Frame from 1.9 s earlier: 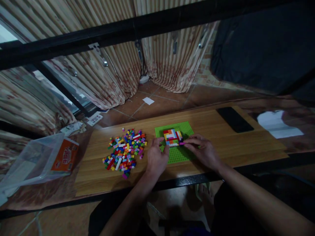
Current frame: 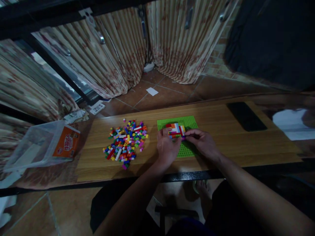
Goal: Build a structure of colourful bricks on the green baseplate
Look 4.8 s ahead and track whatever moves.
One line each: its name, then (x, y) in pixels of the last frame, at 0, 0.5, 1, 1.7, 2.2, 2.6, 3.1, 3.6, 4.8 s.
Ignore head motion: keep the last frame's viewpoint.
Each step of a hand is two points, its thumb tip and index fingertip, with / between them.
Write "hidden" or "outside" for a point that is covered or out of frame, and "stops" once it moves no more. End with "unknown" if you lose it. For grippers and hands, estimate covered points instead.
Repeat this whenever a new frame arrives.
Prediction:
left hand: (178, 138)/(171, 131) (179, 140)/(171, 130) (145, 131)/(143, 122) (135, 125)/(136, 120) (145, 127)/(147, 124) (146, 128)/(148, 125) (147, 128)/(149, 125) (171, 145)/(169, 136) (165, 143)/(166, 137)
right hand: (185, 137)/(185, 136) (189, 138)/(190, 135) (144, 153)/(142, 148) (174, 148)/(174, 147) (188, 140)/(188, 139) (187, 140)/(187, 138) (186, 138)/(187, 137) (184, 139)/(186, 137) (165, 127)/(167, 121)

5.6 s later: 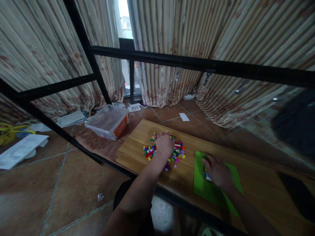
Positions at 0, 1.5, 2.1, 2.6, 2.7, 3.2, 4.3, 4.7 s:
small blue brick: hidden (217, 159) (218, 158) (211, 160) stops
left hand: (173, 140)/(168, 137) (218, 155)/(211, 161) (195, 161)/(194, 166) (192, 162)/(189, 163) (191, 162)/(189, 163) (188, 161)/(189, 163) stops
right hand: (204, 160)/(206, 156) (219, 159)/(214, 158) (220, 160)/(217, 159) (212, 163)/(211, 163) (212, 163)/(211, 163) (215, 166)/(208, 160) (208, 164)/(206, 160) (208, 164)/(207, 160)

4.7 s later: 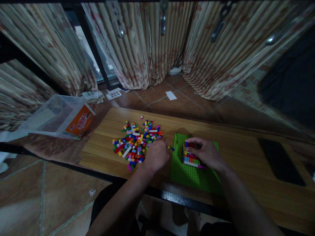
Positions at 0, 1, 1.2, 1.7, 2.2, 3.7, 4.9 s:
small blue brick: hidden (180, 142) (183, 144) (189, 145) (197, 142) (188, 143) (190, 143)
left hand: (164, 148)/(168, 148) (182, 145)/(181, 143) (185, 145)/(182, 143) (185, 147)/(182, 146) (165, 147)/(169, 149) (165, 146)/(168, 149) (169, 148)/(171, 149)
right hand: (186, 149)/(185, 144) (182, 146)/(180, 144) (182, 147)/(181, 144) (190, 147)/(189, 141) (198, 143)/(195, 141) (190, 145)/(188, 144) (194, 142)/(192, 139)

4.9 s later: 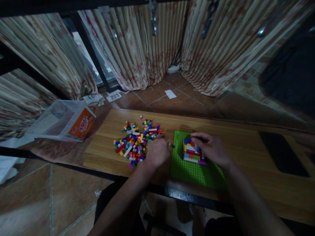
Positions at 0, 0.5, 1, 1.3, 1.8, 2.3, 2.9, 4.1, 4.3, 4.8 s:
tiny orange-red brick: (170, 144) (182, 141) (176, 146) (173, 146) (170, 146) (166, 147) stops
square orange brick: (160, 131) (160, 131) (160, 131) (160, 131) hidden hidden (192, 142) stops
left hand: (168, 145)/(171, 147) (184, 142)/(183, 142) (170, 144)/(172, 145) (156, 145)/(160, 143) (162, 133)/(161, 131) (168, 132)/(168, 133) (186, 143)/(185, 138) (184, 152)/(185, 142) stops
right hand: (192, 138)/(191, 136) (182, 145)/(181, 142) (176, 149)/(174, 148) (167, 153)/(168, 157) (167, 148)/(166, 150) (189, 134)/(186, 133) (192, 145)/(190, 141) (191, 147)/(187, 145) (189, 146)/(187, 145) (190, 146)/(190, 144)

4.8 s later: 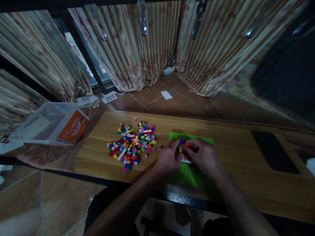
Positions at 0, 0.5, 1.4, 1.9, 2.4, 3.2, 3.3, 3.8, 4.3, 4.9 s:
small blue brick: hidden hidden hidden hidden hidden hidden hidden (155, 134) (184, 148) (186, 145)
left hand: (180, 154)/(180, 143) (180, 154)/(180, 142) (181, 154)/(180, 142) (182, 155)/(180, 141) (181, 155)/(181, 142) (137, 139)/(140, 135) (137, 139)/(140, 135) (152, 137)/(158, 135) (178, 151)/(181, 145) (181, 156)/(179, 138)
right hand: (185, 147)/(186, 145) (188, 145)/(186, 139) (188, 142)/(185, 136) (191, 144)/(184, 142) (190, 144)/(184, 143) (188, 143)/(185, 141) (188, 143)/(185, 141) (192, 138)/(188, 136) (187, 149)/(182, 146) (189, 143)/(187, 143)

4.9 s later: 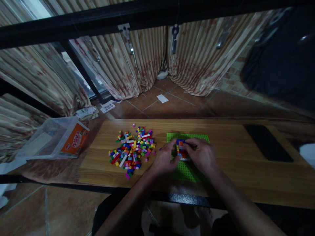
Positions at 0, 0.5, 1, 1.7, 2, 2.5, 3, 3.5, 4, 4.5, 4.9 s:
long red brick: (146, 138) (146, 138) (146, 138) (146, 138) (146, 138) (151, 139) (156, 141) (163, 142) (179, 153) (180, 149) (183, 148)
long white brick: (146, 135) (146, 135) (146, 135) (146, 135) (146, 135) (150, 137) (155, 138) (161, 141) (176, 153) (174, 152) (169, 150)
left hand: (179, 157)/(176, 139) (178, 157)/(176, 140) (175, 156)/(180, 139) (178, 154)/(183, 141) (177, 155)/(180, 142) (148, 138)/(148, 135) (146, 139)/(146, 135) (163, 140)/(163, 139) (182, 147)/(179, 151) (177, 146)/(177, 147) (184, 150)/(180, 158)
right hand: (185, 143)/(184, 144) (184, 146)/(183, 141) (182, 144)/(182, 142) (183, 145)/(182, 142) (183, 146)/(182, 142) (182, 146)/(182, 142) (182, 146)/(182, 142) (187, 135)/(185, 132) (178, 144)/(177, 146) (181, 141)/(178, 141) (182, 140)/(180, 142)

